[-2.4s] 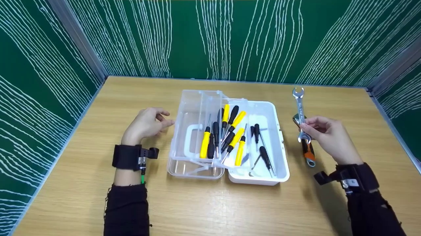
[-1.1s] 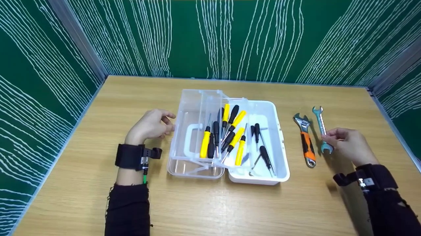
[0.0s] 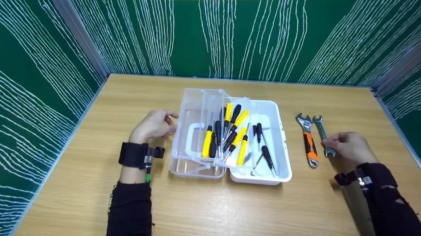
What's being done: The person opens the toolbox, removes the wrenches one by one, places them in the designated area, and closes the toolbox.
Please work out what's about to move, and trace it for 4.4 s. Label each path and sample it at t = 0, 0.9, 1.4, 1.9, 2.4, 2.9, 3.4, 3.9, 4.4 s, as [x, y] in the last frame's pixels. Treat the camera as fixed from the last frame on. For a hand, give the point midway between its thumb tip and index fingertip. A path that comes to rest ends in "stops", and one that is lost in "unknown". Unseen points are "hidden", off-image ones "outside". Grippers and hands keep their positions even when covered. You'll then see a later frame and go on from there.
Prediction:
left hand: [185, 122] [185, 122] [185, 121] [185, 122] [184, 133] [187, 148] [188, 146] [191, 141] [188, 136]
right hand: [334, 142] [334, 143] [334, 143] [311, 127] [291, 124] [287, 123] stops

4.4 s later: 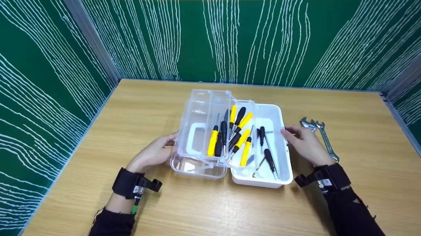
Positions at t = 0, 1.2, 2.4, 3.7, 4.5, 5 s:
white plastic toolbox with clear lid: [241, 140] [242, 138] [244, 137] [249, 137] [252, 137] [255, 137]
left hand: [191, 137] [191, 125] [202, 125] [223, 131] [238, 132] [250, 134]

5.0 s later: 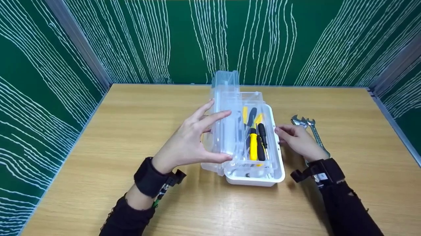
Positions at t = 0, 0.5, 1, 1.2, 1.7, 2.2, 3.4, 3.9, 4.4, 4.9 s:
left hand: [239, 134] [249, 135] [258, 138] [262, 139] [270, 141] [278, 145] [285, 150] [287, 155] [288, 158] [287, 161]

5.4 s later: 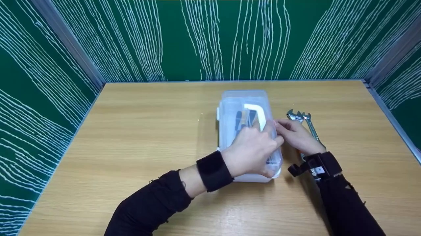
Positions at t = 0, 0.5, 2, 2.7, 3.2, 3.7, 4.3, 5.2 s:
left hand: [283, 156] [282, 142] [244, 125] stops
right hand: [277, 121] [277, 122] [282, 123] [289, 120] [286, 122] [283, 122] [282, 125] [283, 127]

